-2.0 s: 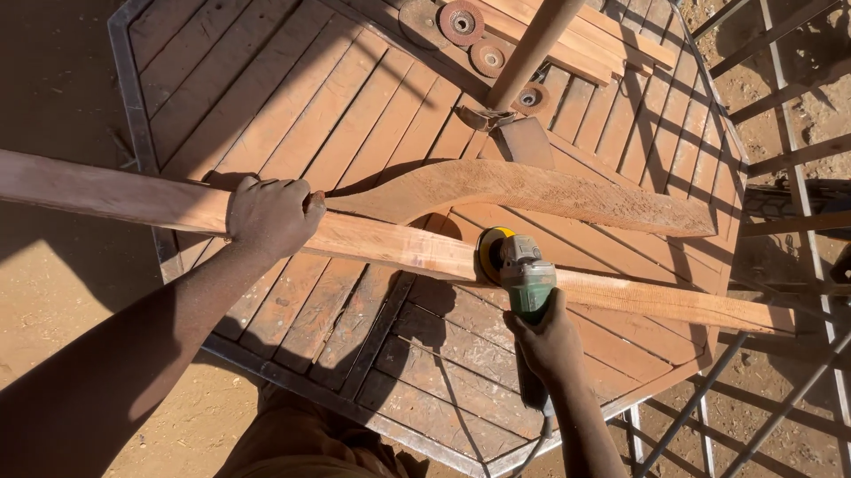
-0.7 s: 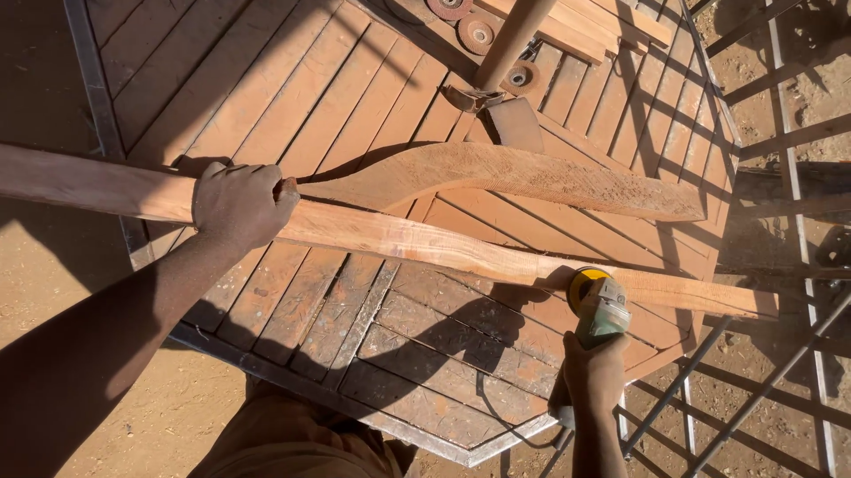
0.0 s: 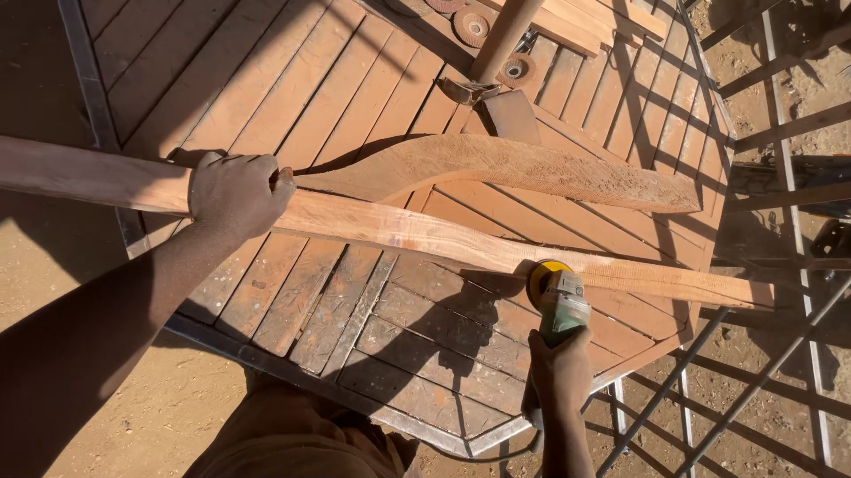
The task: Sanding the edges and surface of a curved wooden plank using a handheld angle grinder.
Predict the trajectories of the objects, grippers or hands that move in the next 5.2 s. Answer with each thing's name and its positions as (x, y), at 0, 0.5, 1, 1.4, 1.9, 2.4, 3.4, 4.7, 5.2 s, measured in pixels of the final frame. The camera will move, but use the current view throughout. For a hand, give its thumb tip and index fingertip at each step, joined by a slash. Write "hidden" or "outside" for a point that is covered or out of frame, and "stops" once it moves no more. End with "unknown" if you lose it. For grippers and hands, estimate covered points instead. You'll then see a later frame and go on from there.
green angle grinder with yellow disc: (561, 319) (453, 306) (423, 295) (435, 299) (479, 301) (425, 282) (423, 319) (424, 270) (456, 283)
long sanded curved wooden plank: (332, 216) (331, 219) (320, 215) (318, 217) (324, 215) (317, 214) stops
left hand: (281, 170)/(267, 191) (280, 173)/(267, 191) (283, 170)/(269, 187) (285, 171)/(271, 186) (287, 169)/(273, 185) (281, 168)/(274, 184) (272, 153)/(265, 182) stops
right hand: (534, 334)/(568, 344) (434, 343)/(470, 331) (399, 342)/(436, 318) (406, 339)/(446, 327) (449, 335)/(488, 331) (401, 333)/(436, 310) (388, 358)/(416, 346) (396, 321)/(436, 284) (431, 326)/(464, 299)

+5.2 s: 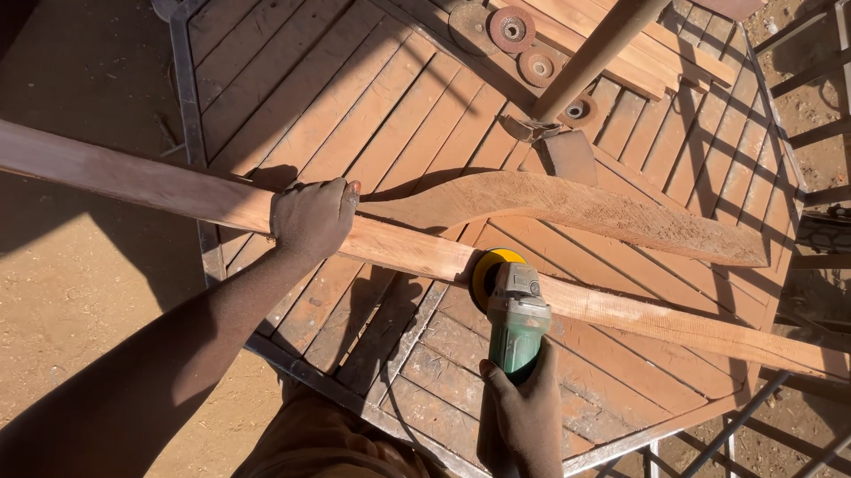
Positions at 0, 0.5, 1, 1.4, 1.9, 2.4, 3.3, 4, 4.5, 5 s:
green angle grinder with yellow disc: (516, 325) (615, 415) outside (558, 472) (537, 437) (543, 418) (714, 437) (570, 393) (631, 409) (575, 379)
long sanded curved wooden plank: (379, 243) (400, 249) (386, 246) (339, 250) (348, 257) (343, 254) (381, 267) (367, 263) (359, 260) (358, 260)
left hand: (350, 186)/(340, 205) (390, 199)/(363, 217) (485, 273)/(500, 262) (404, 292)/(432, 273) (457, 283)/(433, 266) (445, 322)/(449, 274) (455, 324)/(455, 279) (451, 326)/(451, 281) (449, 324)/(455, 280) (446, 321)/(455, 277)
right hand: (490, 367)/(522, 341) (580, 428)/(593, 437) outside outside (514, 447)/(519, 448) (515, 430)/(531, 430) (684, 453)/(716, 466) (562, 438)/(582, 421) (593, 425)/(628, 439) (553, 414)/(579, 411)

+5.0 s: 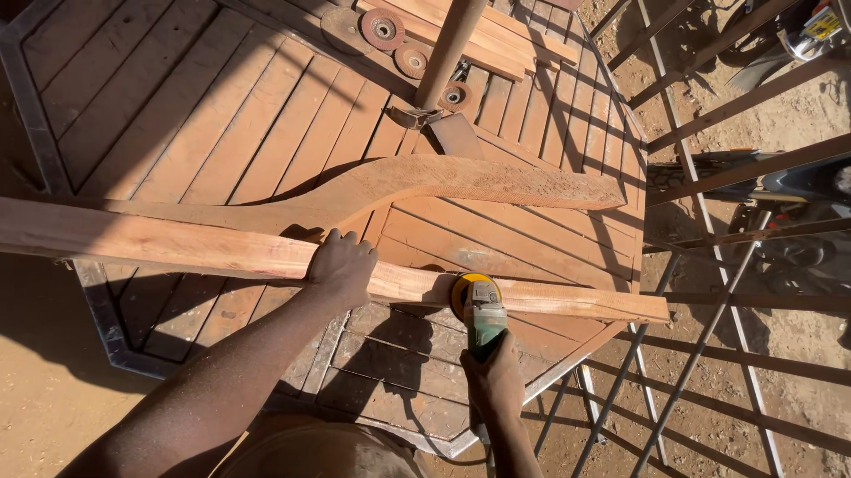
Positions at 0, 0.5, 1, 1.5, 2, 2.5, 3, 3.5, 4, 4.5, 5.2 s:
green angle grinder with yellow disc: (484, 321) (615, 332) (479, 302) (649, 322) (464, 316) (612, 324) (474, 322) (585, 340) (414, 303) (462, 311) (614, 451)
long sanded curved wooden plank: (266, 258) (269, 256) (272, 257) (276, 259) (271, 258) (271, 259) (272, 259) (269, 259) (192, 254) (225, 255) (288, 276)
left hand: (366, 300)/(368, 258) (368, 298)/(368, 258) (366, 300)/(366, 257) (369, 303)/(366, 259) (367, 300)/(365, 259) (364, 300)/(363, 262) (365, 298)/(365, 263) (366, 298)/(365, 260) (290, 281)/(280, 247) (315, 258)/(278, 239) (485, 325)/(490, 286)
right hand: (470, 355)/(493, 348) (589, 345)/(623, 352) (479, 346)/(499, 316) (626, 344)/(659, 343) (470, 361)/(486, 332) (592, 344)/(626, 343) (472, 362)/(492, 344) (563, 362)/(594, 365) (395, 334)/(428, 322) (457, 348)/(480, 334) (594, 477)/(606, 470)

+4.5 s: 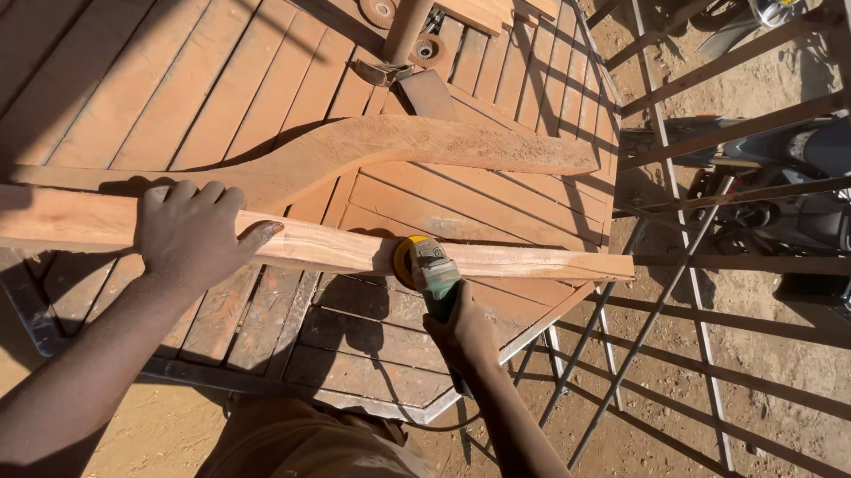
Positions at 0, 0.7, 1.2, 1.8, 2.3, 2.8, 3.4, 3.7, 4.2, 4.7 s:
green angle grinder with yellow disc: (436, 280) (580, 407) (546, 352) (596, 358) (632, 361) (613, 339) (622, 348) (607, 341) (593, 345) (673, 379)
long sanded curved wooden plank: (166, 226) (245, 247) (315, 285) (308, 288) (317, 286) (333, 293) (388, 292) (390, 289) (392, 292) (406, 287)
left hand: (273, 228)/(229, 207) (459, 292)/(463, 253) (460, 326)/(462, 290) (464, 331)/(459, 289) (469, 319)/(464, 292) (477, 325)/(468, 292) (544, 338)/(527, 296) (532, 335)/(524, 296) (528, 334)/(520, 300) (536, 332)/(528, 306)
right hand: (431, 318)/(454, 304) (562, 433)/(573, 425) (542, 392)/(561, 376) (577, 384)/(600, 385) (610, 379)/(637, 380) (599, 368)/(623, 362) (607, 373)/(630, 375) (601, 369)/(616, 369) (588, 376)/(608, 373) (649, 384)/(673, 398)

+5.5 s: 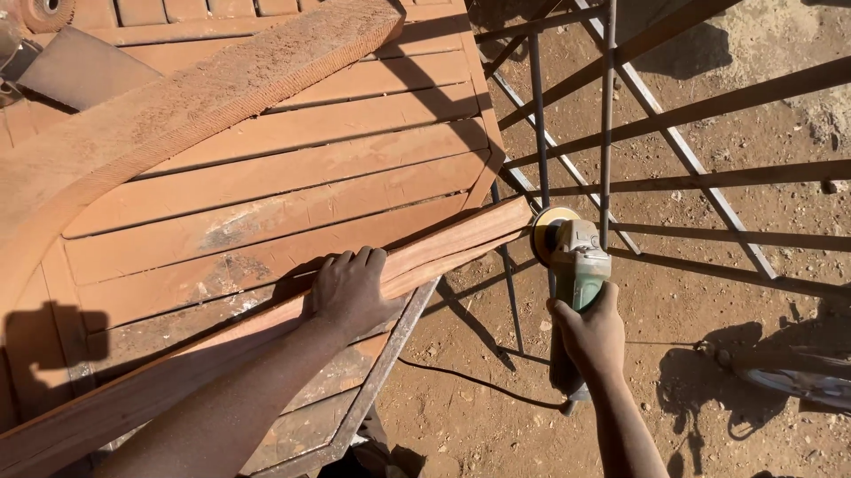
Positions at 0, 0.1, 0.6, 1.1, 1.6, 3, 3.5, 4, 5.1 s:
green angle grinder with yellow disc: (577, 274) (538, 278) (596, 245) (513, 257) (581, 243) (291, 358) (501, 288) (354, 362) outside
long sanded curved wooden plank: (140, 398) (153, 391) (153, 386) (148, 387) (133, 393) outside outside outside outside
left hand: (405, 297)/(379, 268) (400, 300)/(375, 271) (405, 298)/(381, 270) (401, 299)/(377, 272) (400, 300)/(375, 268) (236, 380)/(196, 335) (230, 383)/(198, 336) (75, 437)/(84, 386) outside
right hand: (554, 303)/(592, 293) (521, 319)/(557, 300) (569, 272)/(611, 265) (513, 306)/(543, 277) (558, 280)/(600, 266) (328, 400)/(339, 363) (480, 336)/(522, 314) (369, 412)/(388, 390) outside

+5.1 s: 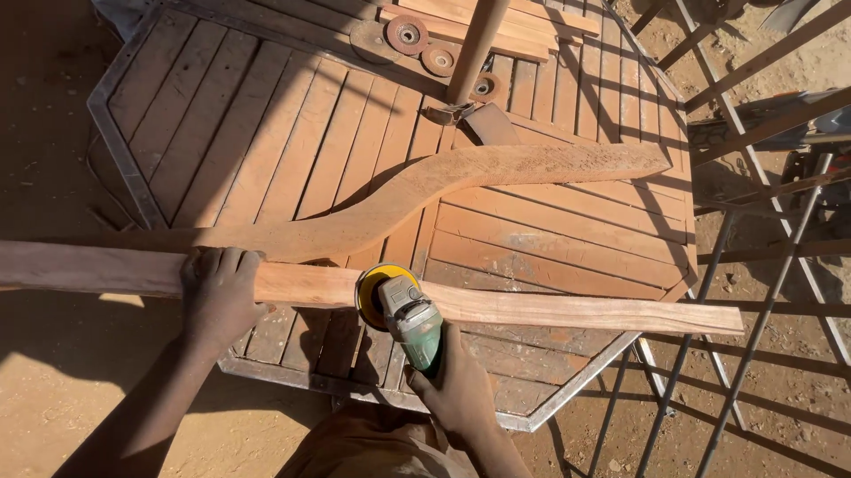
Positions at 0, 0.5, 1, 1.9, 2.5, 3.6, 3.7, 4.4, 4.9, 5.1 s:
green angle grinder with yellow disc: (412, 323) (436, 322) (394, 310) (211, 309) (314, 324) (156, 299) (87, 287) outside outside (3, 457)
long sanded curved wooden plank: (286, 283) (307, 282) (269, 279) (197, 275) (261, 282) (231, 280) (222, 281) (126, 261) (108, 258) (149, 268)
left hand: (270, 311)/(255, 264) (267, 305)/(259, 259) (168, 298)/(146, 236) (132, 298)/(106, 248) outside outside outside outside outside outside
right hand: (413, 374)/(438, 341) (422, 367)/(453, 346) (372, 351)/(406, 346) (170, 361)/(229, 339) (271, 358)/(323, 362) (106, 345)/(170, 332) (32, 340)/(106, 317) outside outside outside

